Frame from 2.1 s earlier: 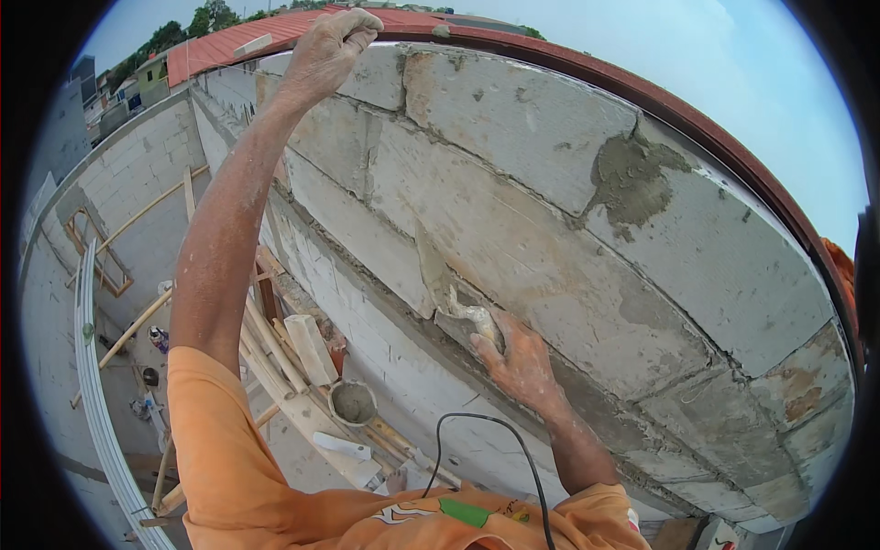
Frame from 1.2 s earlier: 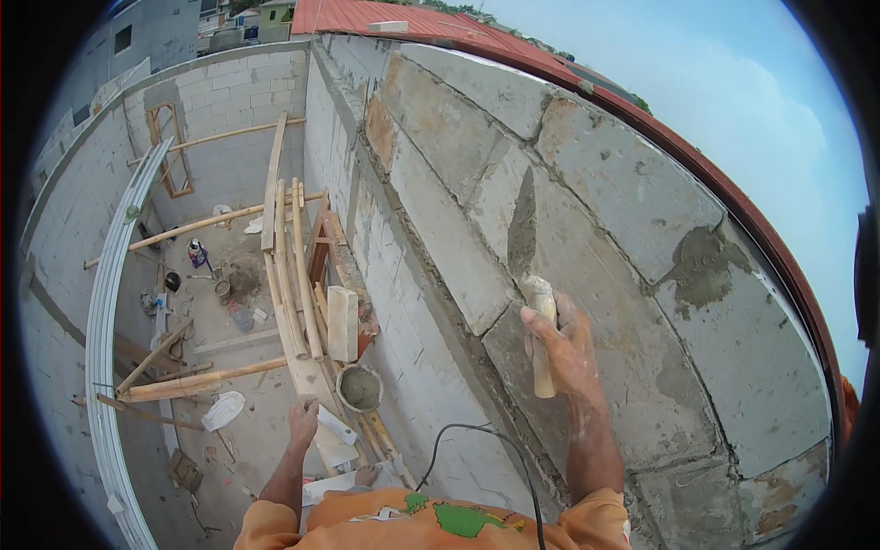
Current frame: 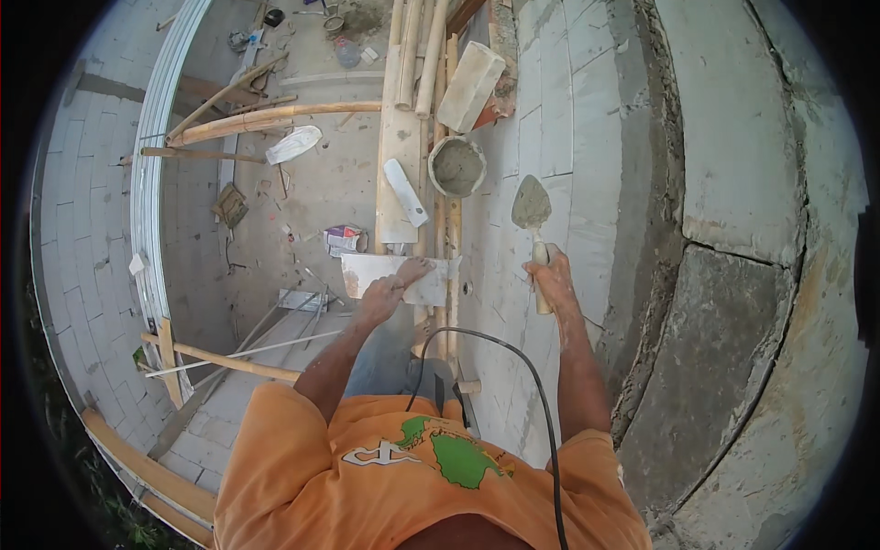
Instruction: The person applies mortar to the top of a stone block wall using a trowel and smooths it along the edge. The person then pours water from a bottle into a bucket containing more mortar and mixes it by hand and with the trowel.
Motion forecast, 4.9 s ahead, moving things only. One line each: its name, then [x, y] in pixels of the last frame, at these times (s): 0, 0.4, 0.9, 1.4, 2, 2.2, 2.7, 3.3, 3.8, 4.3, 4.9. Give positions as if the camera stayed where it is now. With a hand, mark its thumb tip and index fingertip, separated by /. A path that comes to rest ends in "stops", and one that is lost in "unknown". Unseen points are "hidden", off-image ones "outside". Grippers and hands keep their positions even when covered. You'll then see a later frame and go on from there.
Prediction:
wooden-handled mortar trowel: [535, 234] [485, 212] [465, 192] [458, 193] [485, 200] [570, 197] [856, 211] hidden hidden hidden hidden
left hand: [401, 292]/[399, 285] [407, 323]/[403, 310] [407, 322]/[399, 310] [408, 321]/[402, 306] [413, 311]/[408, 300] [420, 299]/[417, 290] [382, 260]/[374, 251] [518, 207]/[514, 192] [593, 190]/[586, 175] [671, 214]/[664, 193] [523, 174]/[523, 163]
right hand: [527, 265]/[532, 256] [488, 234]/[493, 226] [474, 203]/[475, 201] [468, 207]/[469, 198] [485, 229]/[497, 210] [556, 242]/[581, 220] [830, 245]/[835, 228] unknown

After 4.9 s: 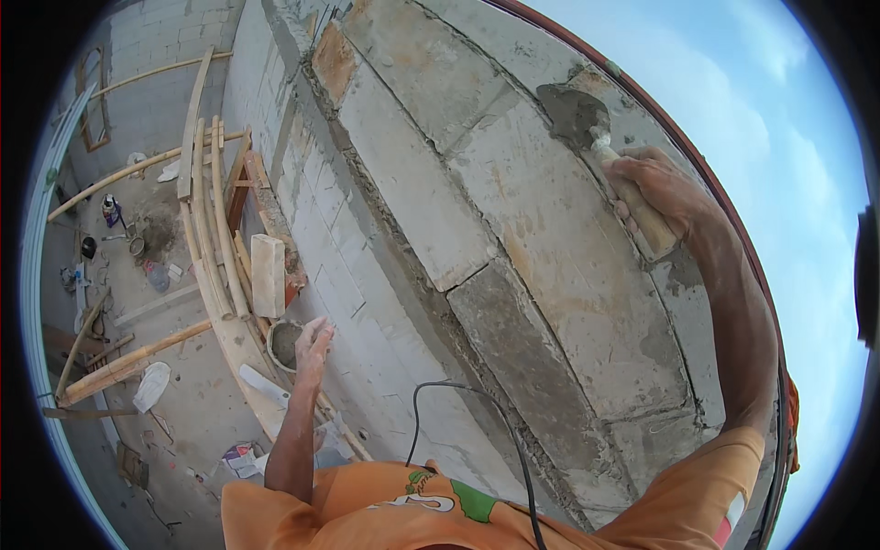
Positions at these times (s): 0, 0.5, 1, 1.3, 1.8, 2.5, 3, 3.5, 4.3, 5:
wooden-handled mortar trowel: [598, 144] [630, 143] [668, 161] [599, 192] [532, 159] [454, 161] [491, 202] [439, 233] [324, 363] [302, 360]
left hand: [327, 328]/[325, 320] [296, 372]/[295, 366] [300, 380]/[298, 374] [298, 369]/[295, 363] [291, 396]/[287, 390] [260, 423]/[253, 419] [256, 425]/[250, 421] [251, 432]/[243, 427] [346, 463]/[334, 459] [347, 465]/[331, 459]
right hand: [618, 166]/[629, 163] [644, 169]/[636, 174] [667, 197]/[659, 195] [590, 237]/[597, 225] [521, 187]/[526, 196] [437, 178]/[445, 195] [460, 235]/[472, 233] [418, 268]/[431, 264] [330, 378]/[336, 372] [318, 364]/[317, 359]

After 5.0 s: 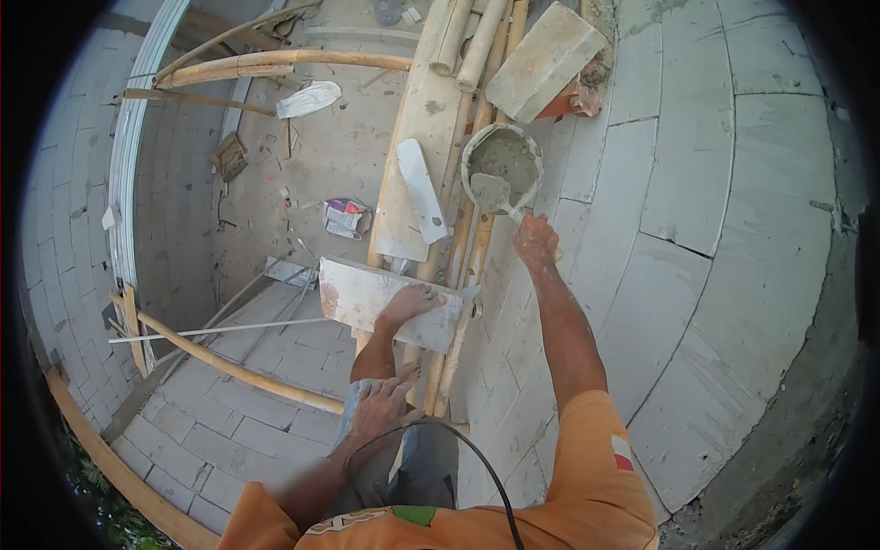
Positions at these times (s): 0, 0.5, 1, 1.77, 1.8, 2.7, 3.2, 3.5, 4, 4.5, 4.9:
wooden-handled mortar trowel: [505, 205] [505, 193] [492, 185] [601, 275] [634, 291] hidden hidden hidden hidden hidden hidden
left hand: [420, 416]/[409, 384] [400, 415]/[391, 385] [397, 409]/[386, 381] [378, 357]/[373, 337] [377, 352]/[373, 329] unknown
right hand: [522, 230]/[527, 223] [516, 205]/[520, 200] [504, 206]/[513, 195] [581, 326]/[603, 293] [604, 352]/[626, 315] unknown

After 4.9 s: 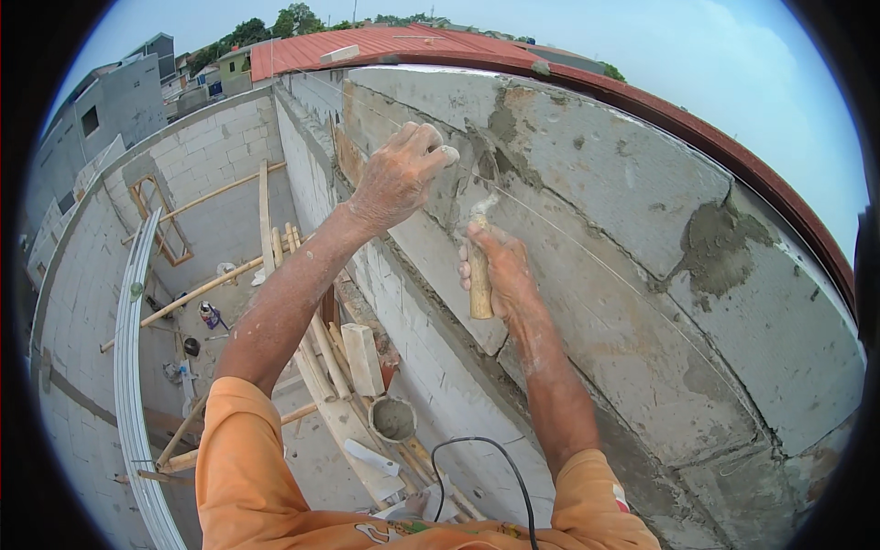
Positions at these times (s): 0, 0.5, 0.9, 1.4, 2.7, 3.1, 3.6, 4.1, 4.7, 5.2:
wooden-handled mortar trowel: [481, 209] [557, 286] [510, 339] [507, 357] [508, 414] [522, 439] [528, 482] [579, 514] [592, 521] [583, 518]
thin white guide string with looped end: [584, 249] [601, 247] [599, 236] [584, 208] stops
left hand: [432, 166]/[448, 160] [441, 163]/[456, 156] [463, 148]/[478, 141] [463, 160]/[475, 151] [442, 173]/[445, 141] [574, 300]/[584, 261] [401, 464]/[396, 446] [534, 447]/[524, 417] [733, 481]/[767, 450] [697, 517]/[731, 482]
right hand: [471, 227]/[468, 239] [522, 320]/[516, 320] [491, 376]/[495, 377] [488, 390]/[491, 394] [496, 443]/[505, 432] [509, 471]/[514, 463] [523, 514]/[527, 506] [564, 537]/[576, 528] [574, 545]/[584, 540] [568, 537]/[579, 532]

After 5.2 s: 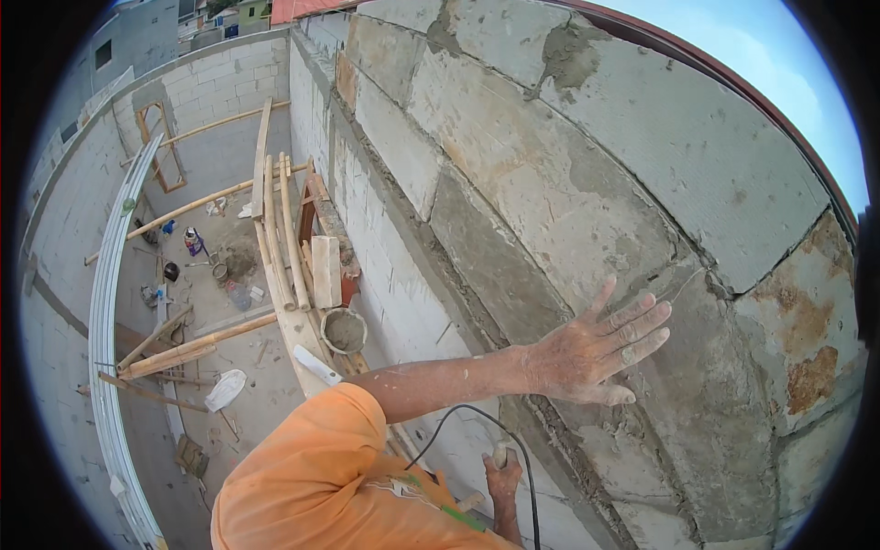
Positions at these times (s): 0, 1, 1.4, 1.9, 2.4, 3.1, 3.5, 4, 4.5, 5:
wooden-handled mortar trowel: [505, 437] [370, 346] [361, 330] [344, 342] [354, 339] [398, 297] [451, 260] [522, 226] [604, 167] [701, 45]
left hand: [624, 398]/[658, 331] [353, 436]/[341, 427] [349, 426]/[335, 418] [346, 423]/[331, 416] [344, 427]/[331, 417] [316, 338]/[310, 330] [345, 138]/[339, 120] [535, 13]/[547, 0] [547, 14]/[545, 11] [548, 11]/[546, 12]
right hand: [486, 456]/[499, 454] [377, 357]/[382, 352] [367, 337]/[368, 336] [355, 342]/[356, 342] [367, 347]/[367, 341] [413, 326]/[419, 316] [466, 296]/[480, 286] [552, 274]/[569, 260] [649, 213]/[668, 213] [755, 77]/[771, 87]

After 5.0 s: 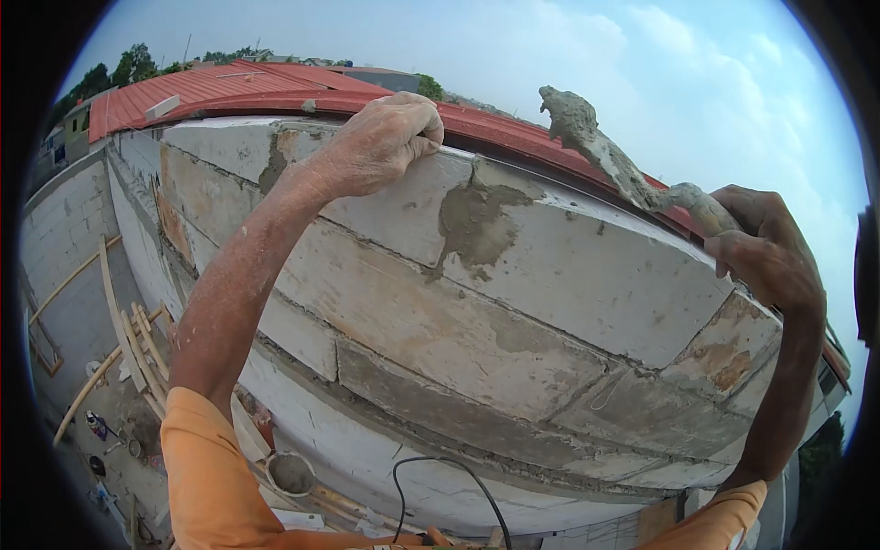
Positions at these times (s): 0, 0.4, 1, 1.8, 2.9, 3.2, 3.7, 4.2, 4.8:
wooden-handled mortar trowel: [635, 186] [616, 164] [601, 181] [623, 198] [621, 250] [667, 290] [677, 218] [647, 247] [680, 257]
thin guide string: [550, 181] [533, 174] [532, 174] [533, 175] hidden hidden [617, 129] [599, 133] [616, 150]
left hand: [432, 143]/[427, 143] [432, 146]/[425, 140] [436, 148]/[432, 143] [428, 150]/[418, 143] [430, 114]/[425, 109] [426, 113]/[422, 108] [435, 90]/[431, 83] [421, 89]/[417, 79] [414, 88]/[411, 83]
right hand: [703, 253]/[702, 223] [679, 210]/[677, 181] [666, 224]/[654, 202] [671, 241]/[669, 231] [665, 321]/[682, 274] [713, 357]/[730, 308] [712, 309]/[710, 266] [673, 312]/[668, 287] [720, 315]/[716, 286]

